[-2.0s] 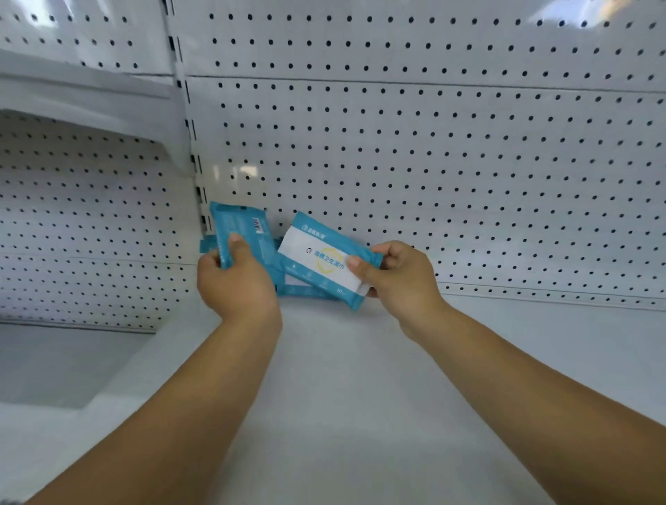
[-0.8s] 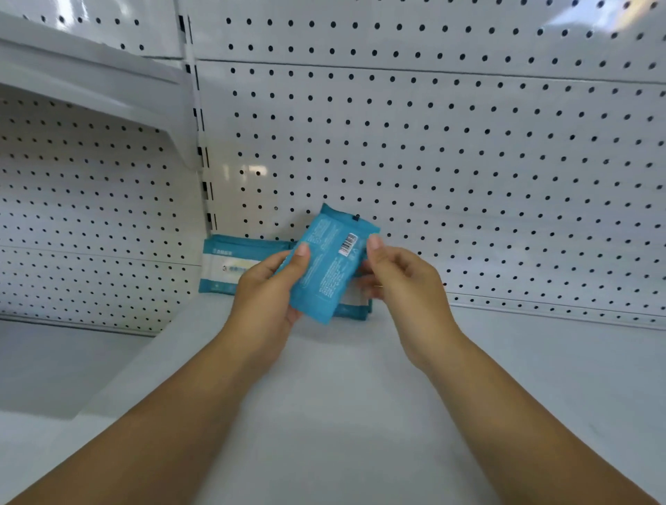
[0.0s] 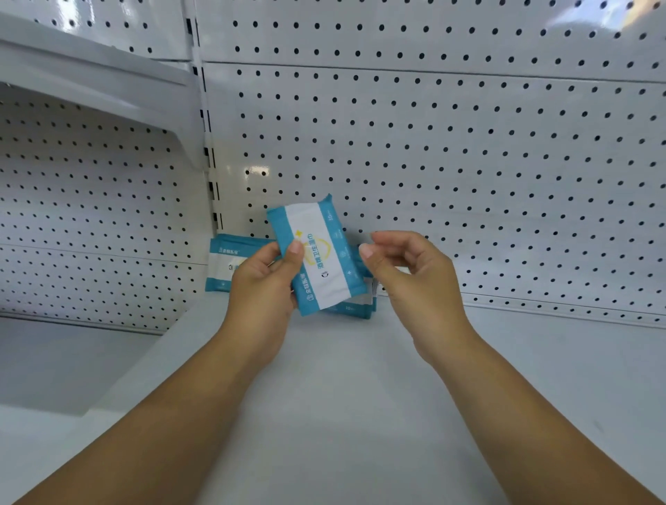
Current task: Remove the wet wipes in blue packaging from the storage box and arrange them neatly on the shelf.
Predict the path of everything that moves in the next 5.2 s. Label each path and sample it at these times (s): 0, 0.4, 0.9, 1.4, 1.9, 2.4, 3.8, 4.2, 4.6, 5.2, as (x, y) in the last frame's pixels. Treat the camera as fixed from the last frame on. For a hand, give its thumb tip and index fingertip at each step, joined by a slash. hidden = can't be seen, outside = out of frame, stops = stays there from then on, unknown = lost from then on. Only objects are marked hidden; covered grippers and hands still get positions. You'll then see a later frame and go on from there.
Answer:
blue wet wipes pack: (315, 256) (323, 277) (308, 258) (243, 274) (248, 278) (250, 274) hidden hidden hidden hidden
blue wet wipes pack: (352, 305) (352, 305) (352, 305) (327, 285) (333, 285) (332, 283) hidden hidden hidden hidden
left hand: (299, 246)/(308, 240) (311, 251)/(319, 248) (287, 254)/(275, 247) (219, 263)/(211, 256) (226, 267)/(208, 272) (248, 281)/(209, 267) unknown
right hand: (364, 248)/(371, 238) (351, 261)/(353, 264) (355, 273)/(356, 286) (347, 292)/(377, 281) (344, 295)/(379, 283) (338, 296)/(375, 288) unknown

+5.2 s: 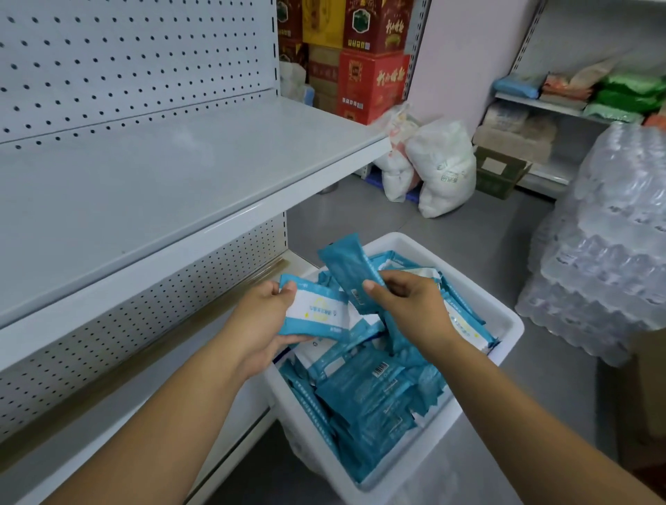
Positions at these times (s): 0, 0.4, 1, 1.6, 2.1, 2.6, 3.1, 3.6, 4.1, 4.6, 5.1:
blue wet wipes pack: (315, 309) (271, 301) (79, 279) outside outside outside outside outside hidden hidden hidden
blue wet wipes pack: (352, 271) (289, 262) (122, 242) outside outside outside outside outside outside outside outside
left hand: (296, 286)/(302, 295) (252, 258)/(272, 257) (89, 234)/(102, 224) outside outside outside outside outside outside outside outside
right hand: (368, 283)/(362, 281) (304, 297)/(302, 283) (155, 268)/(184, 209) outside outside outside outside outside outside outside outside

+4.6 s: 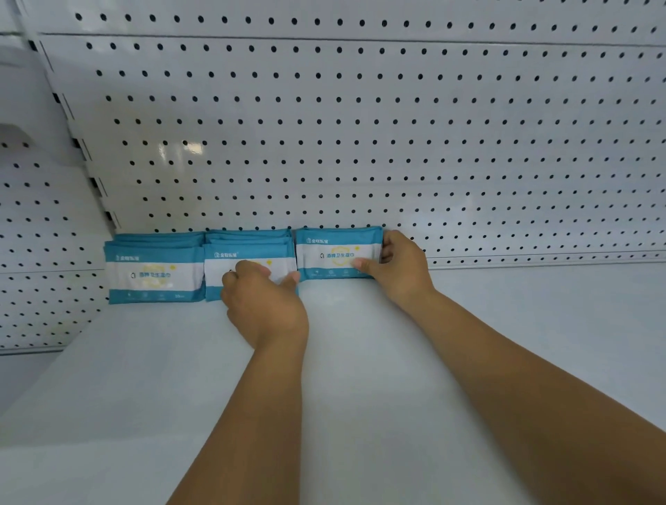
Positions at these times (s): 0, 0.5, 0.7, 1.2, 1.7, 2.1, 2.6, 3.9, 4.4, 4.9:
blue wet wipes pack: outside outside outside outside outside outside outside outside outside (566, 301)
left hand: (293, 270)/(266, 272) (295, 265)/(271, 267) (324, 263)/(307, 262) (489, 342)/(466, 302) outside outside outside outside outside (527, 300)/(535, 304)
right hand: (353, 262)/(371, 244) (351, 265)/(378, 249) (385, 279)/(400, 258) (574, 348)/(571, 301) outside outside outside outside outside outside

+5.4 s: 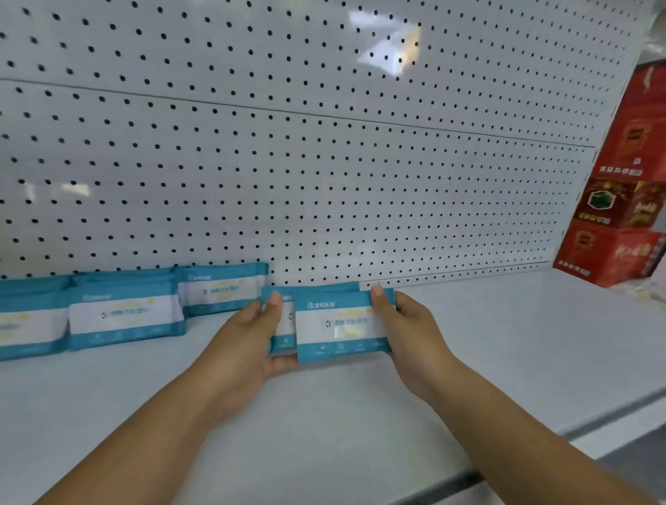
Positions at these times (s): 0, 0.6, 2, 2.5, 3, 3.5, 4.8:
blue wet wipes pack: (287, 315) (247, 276) hidden hidden hidden hidden hidden
blue wet wipes pack: (344, 324) (261, 307) (227, 299) (235, 295) stops
left hand: (282, 295)/(299, 296) (227, 288)/(234, 289) (186, 304)/(157, 311) (219, 291)/(204, 297) (336, 334)/(322, 306) (561, 384)/(536, 343) outside
right hand: (375, 287)/(360, 303) (271, 291)/(282, 289) (244, 300)/(265, 298) (269, 299)/(285, 280) (382, 328)/(392, 296) (611, 395)/(607, 357) outside

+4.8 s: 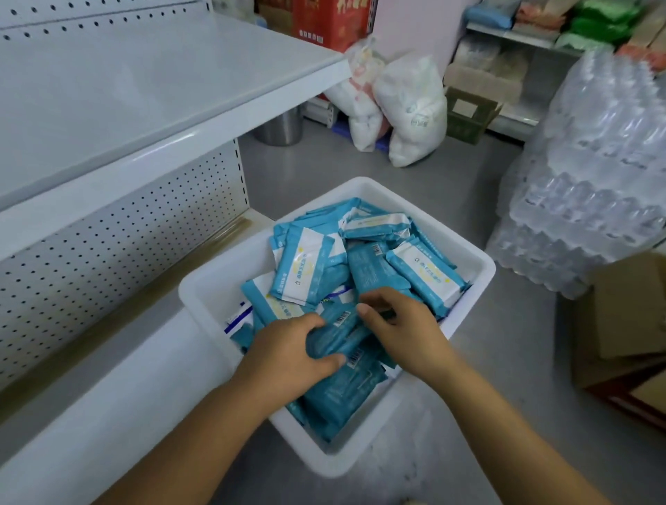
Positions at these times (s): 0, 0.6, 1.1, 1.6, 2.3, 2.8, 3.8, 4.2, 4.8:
blue wet wipes pack: (335, 331) (317, 314) (295, 294) (251, 295) outside hidden hidden hidden hidden
blue wet wipes pack: hidden (301, 295) (265, 283) (212, 279) outside hidden hidden hidden hidden
blue wet wipes pack: (346, 380) (346, 380) (335, 373) (308, 335) outside hidden hidden hidden hidden
left hand: (349, 356)/(331, 324) (311, 314)/(300, 307) (274, 298)/(268, 292) (231, 292)/(231, 286) outside unknown
right hand: (360, 305)/(359, 298) (341, 346)/(349, 317) (336, 364)/(340, 319) (325, 314)/(339, 282) outside/(17, 129) outside unknown

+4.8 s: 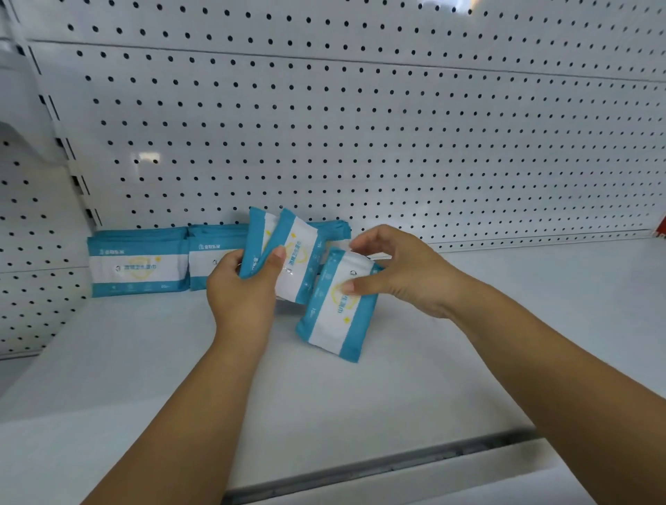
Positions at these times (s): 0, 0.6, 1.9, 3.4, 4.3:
blue wet wipes pack: (293, 256) (284, 253) (253, 250) (310, 262) (222, 265)
blue wet wipes pack: (260, 239) (248, 238) (209, 244) (241, 254) (129, 252)
blue wet wipes pack: (340, 304) (363, 304) (328, 272) hidden (310, 256)
left hand: (278, 248)/(267, 251) (266, 244)/(254, 245) (233, 242)/(220, 247) (231, 237)/(232, 249) (117, 247)/(120, 250)
right hand: (346, 292)/(350, 251) (343, 304)/(342, 264) (334, 279)/(345, 233) (326, 245)/(337, 243) (228, 259)/(247, 248)

